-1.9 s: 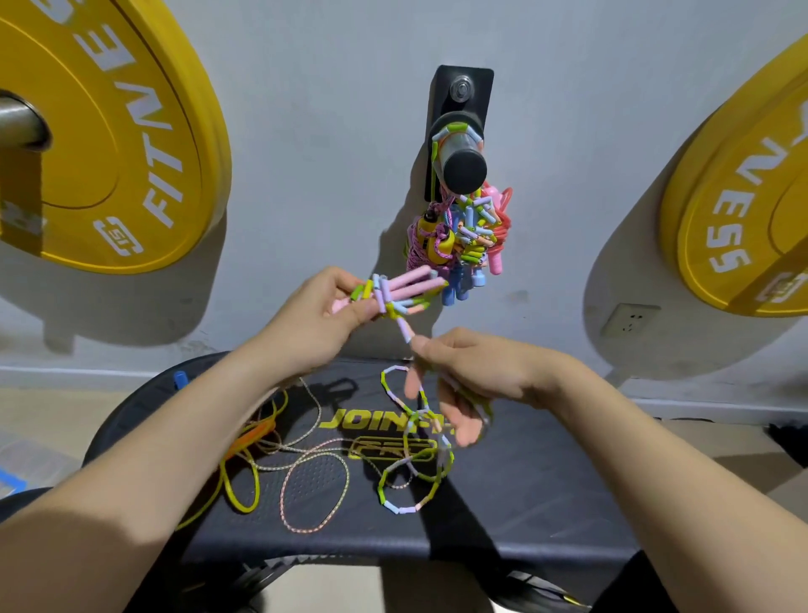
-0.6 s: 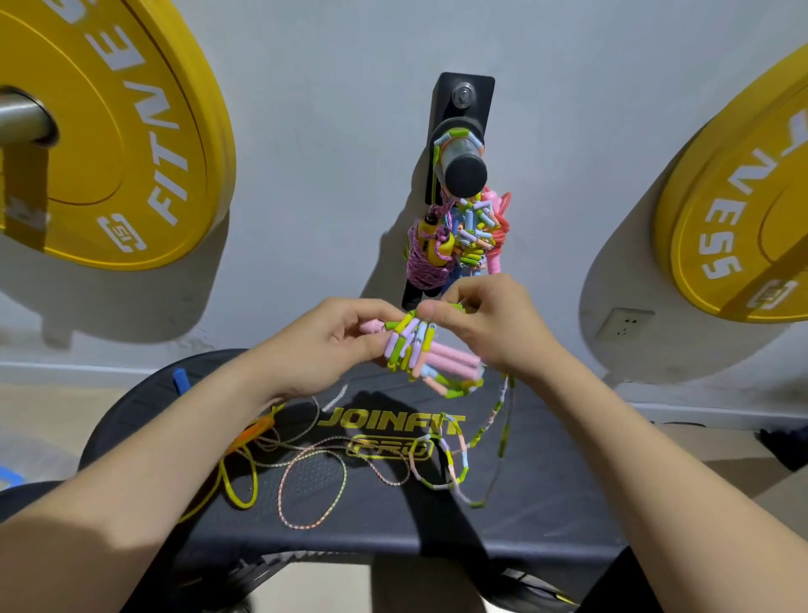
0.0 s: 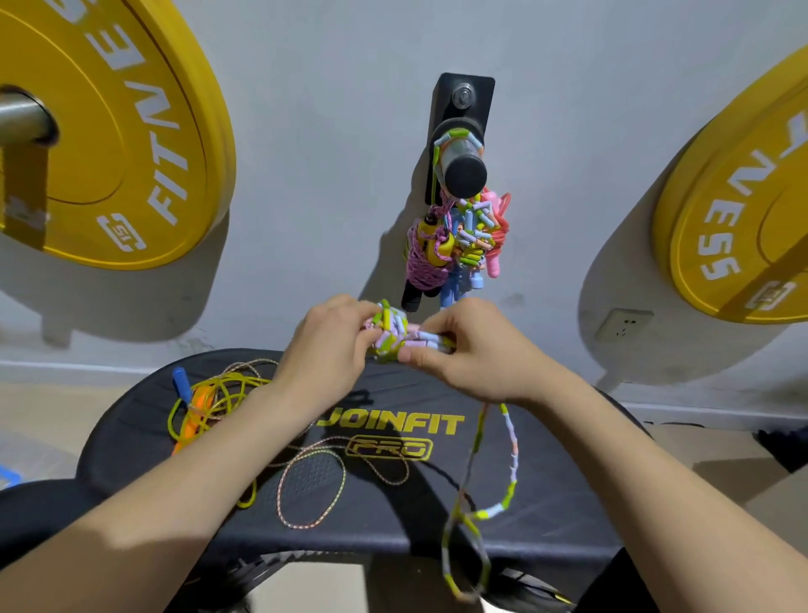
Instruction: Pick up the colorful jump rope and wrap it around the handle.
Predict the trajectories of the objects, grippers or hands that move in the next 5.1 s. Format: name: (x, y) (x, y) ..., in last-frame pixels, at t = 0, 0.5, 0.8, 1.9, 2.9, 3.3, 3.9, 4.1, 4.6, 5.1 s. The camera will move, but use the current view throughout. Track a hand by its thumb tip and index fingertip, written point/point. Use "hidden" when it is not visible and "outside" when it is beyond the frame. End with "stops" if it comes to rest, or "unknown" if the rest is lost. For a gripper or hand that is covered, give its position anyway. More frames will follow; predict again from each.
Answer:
colorful beaded jump rope with pink handles: (394, 331) (386, 292) (392, 339) (407, 308) (376, 305) (403, 344) (405, 346) (395, 341) (397, 358) (397, 361)
left hand: (376, 329)/(383, 316) (366, 301)/(383, 290) (375, 336)/(381, 341) (389, 331)/(384, 324) (394, 313)/(394, 291) (418, 322)/(421, 315) (423, 288)/(426, 321) (411, 293)/(400, 310) (395, 311)/(393, 320) (394, 326)/(395, 329)
right hand: (403, 352)/(447, 368) (436, 352)/(437, 366) (406, 352)/(445, 370) (412, 301)/(469, 348) (440, 321)/(418, 309) (449, 288)/(434, 287) (446, 279)/(443, 300) (452, 287)/(449, 305) (431, 287)/(430, 332) (427, 314)/(410, 312)

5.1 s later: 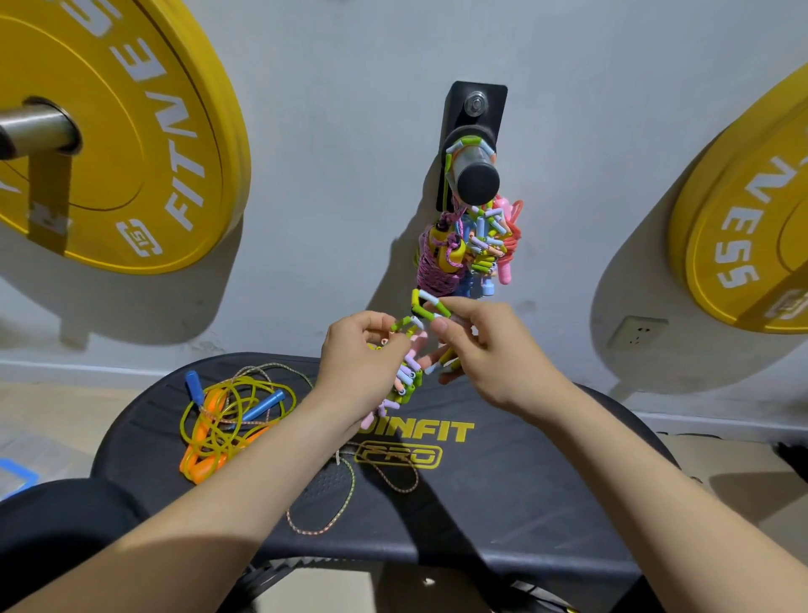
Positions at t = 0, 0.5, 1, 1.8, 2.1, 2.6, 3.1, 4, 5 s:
colorful beaded jump rope with pink handles: (408, 368) (402, 356) (407, 366) (395, 373) (398, 365) (397, 374) (431, 356) (480, 362) (453, 266)
left hand: (405, 332)/(406, 336) (397, 320)/(415, 313) (388, 325)/(413, 310) (404, 322)/(406, 328) (388, 303)/(402, 312) (349, 292)/(356, 300) (403, 236)/(419, 253) (428, 243)/(447, 219) (425, 193)/(434, 171)
right hand: (439, 321)/(421, 318) (429, 332)/(448, 360) (436, 340)/(449, 349) (410, 335)/(395, 323) (410, 304)/(402, 300) (415, 338)/(428, 351) (446, 301)/(449, 313) (460, 275)/(472, 277) (516, 187)/(499, 204)

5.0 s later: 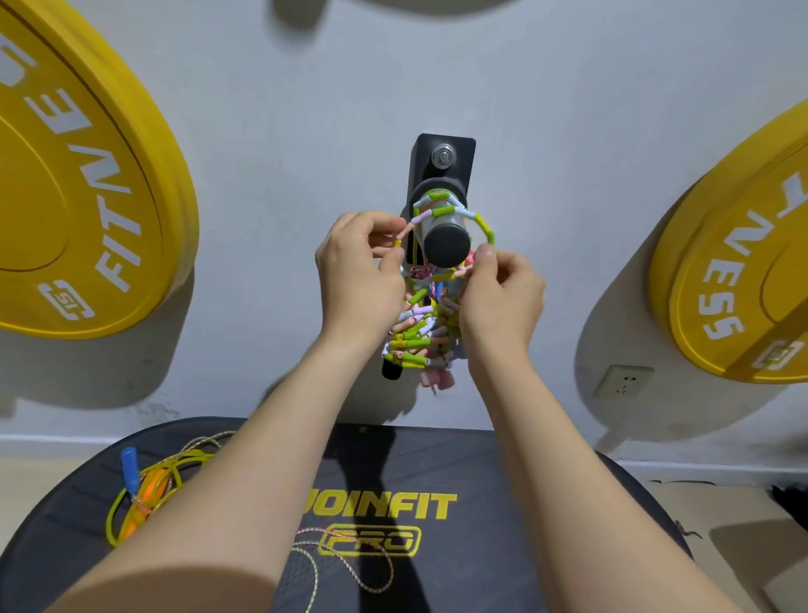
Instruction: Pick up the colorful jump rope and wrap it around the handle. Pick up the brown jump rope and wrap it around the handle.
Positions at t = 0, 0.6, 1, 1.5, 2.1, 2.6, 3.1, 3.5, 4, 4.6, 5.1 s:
colorful beaded jump rope with pink handles: (424, 329) (444, 311) (442, 308) (395, 259) (438, 204) (415, 242) (370, 312) stops
brown jump rope with blue handles: (331, 554) (331, 554) (331, 554) (331, 554) (331, 554) (331, 554) (260, 577) (251, 565) (228, 584) (254, 510) (288, 593)
yellow jump rope with orange handles: (154, 493) (154, 493) (154, 493) (154, 493) (154, 493) (154, 493) (154, 493) (154, 493) (164, 535) (164, 547) (164, 547)
left hand: (389, 253)/(398, 230) (416, 300)/(410, 229) (436, 294)/(410, 205) (358, 316)/(376, 240) (388, 285)/(399, 229) (373, 308)/(399, 276) (260, 579)/(258, 548) (209, 580)/(221, 554) (145, 597)/(163, 541) (258, 548)/(265, 524) (239, 585)/(254, 605)
right hand: (489, 245)/(471, 264) (473, 249)/(460, 219) (454, 258)/(460, 207) (459, 278)/(484, 235) (472, 211)/(462, 203) (459, 279)/(465, 249) (338, 531)/(338, 539) (303, 544)/(313, 531) (285, 592)/(278, 575) (324, 409)/(285, 421) (390, 495)/(391, 535)

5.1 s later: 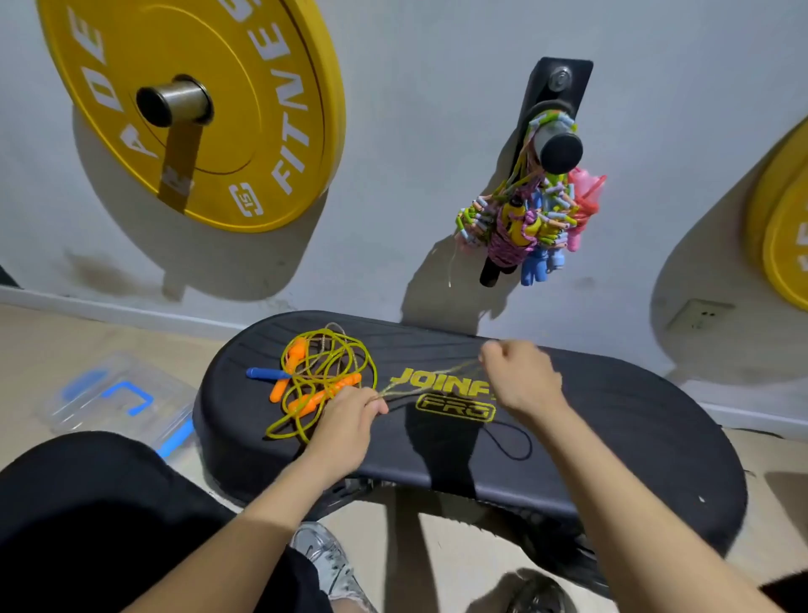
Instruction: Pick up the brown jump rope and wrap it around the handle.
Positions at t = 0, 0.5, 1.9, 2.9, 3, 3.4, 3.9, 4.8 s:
brown jump rope with blue handles: (423, 392) (425, 482) (460, 471) (469, 473) (471, 471) (451, 473) (409, 463) (471, 486)
yellow jump rope with orange handles: (316, 383) (316, 383) (316, 383) (327, 409) (327, 408) (334, 410) (326, 409) (337, 413)
left hand: (374, 403)/(384, 416) (434, 453)/(444, 457) (425, 421)/(426, 427) (384, 421)/(387, 404) (378, 426)/(385, 408) (383, 426)/(360, 419) (379, 431)/(347, 411) (406, 457)/(435, 429)
right hand: (491, 349)/(489, 378) (439, 410)/(432, 449) (503, 419)/(516, 404) (586, 348)/(580, 361) (586, 360)/(580, 362) (484, 471)/(475, 440) (512, 360)/(532, 394) (515, 487)/(532, 509)

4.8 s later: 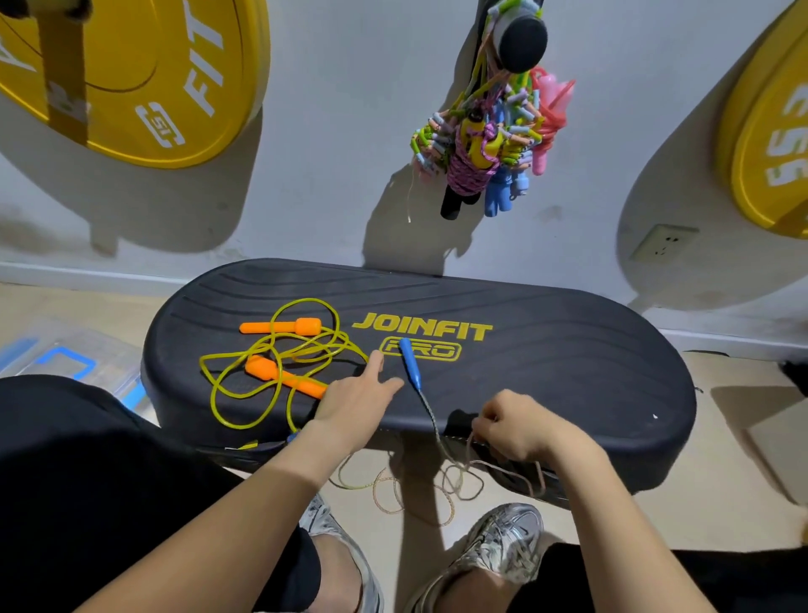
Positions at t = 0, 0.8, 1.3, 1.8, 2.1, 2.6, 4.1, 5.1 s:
brown jump rope with blue handles: (432, 423) (403, 403) (411, 393) (416, 277) (447, 180) (432, 207) (435, 161) (454, 262)
left hand: (370, 401)/(399, 372) (374, 437)/(403, 405) (424, 378)/(427, 369) (429, 302)/(430, 270) (466, 200)/(453, 207) (457, 203)/(448, 211) (436, 171)/(444, 181) (448, 270)/(439, 264)
right hand: (478, 420)/(495, 440) (424, 424)/(422, 416) (416, 345)/(418, 360) (432, 266)/(439, 270) (486, 156)/(475, 176) (462, 180)/(450, 179) (457, 249)/(459, 242) (437, 244)/(497, 251)

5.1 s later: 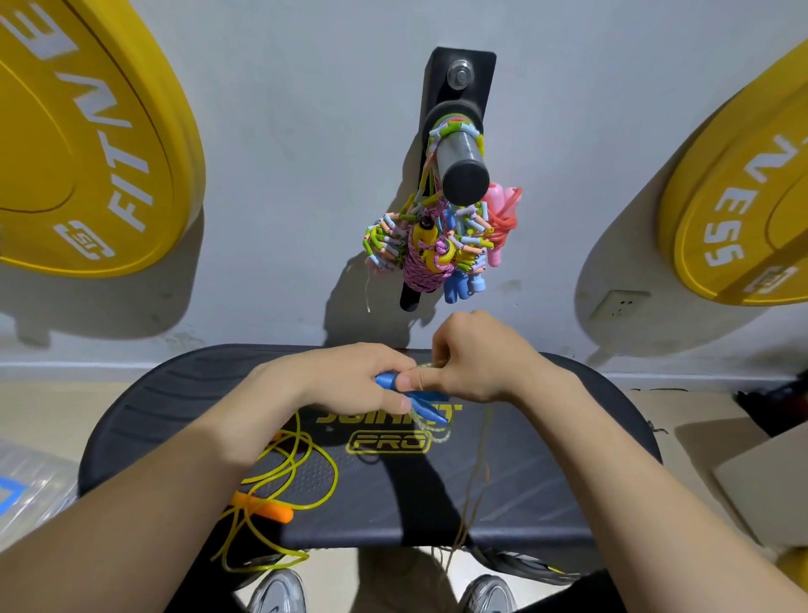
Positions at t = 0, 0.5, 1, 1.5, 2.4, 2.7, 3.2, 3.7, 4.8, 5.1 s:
brown jump rope with blue handles: (414, 393) (430, 302) (389, 321) (429, 326) (438, 350) (424, 282) (426, 355) (440, 277) (430, 280) (437, 313)
left hand: (408, 400)/(398, 397) (408, 311)/(404, 289) (396, 330)/(399, 323) (413, 325)/(430, 319) (420, 348)/(440, 334) (409, 289)/(413, 278) (412, 354)/(434, 338) (419, 277)/(423, 269) (410, 278)/(419, 278) (420, 301)/(428, 305)
right hand: (394, 379)/(457, 376) (433, 312)/(427, 316) (402, 337)/(409, 350) (440, 307)/(446, 318) (441, 308)/(472, 330) (431, 308)/(420, 344) (428, 356)/(472, 353) (450, 305)/(432, 337) (450, 304)/(438, 330) (440, 347)/(433, 373)

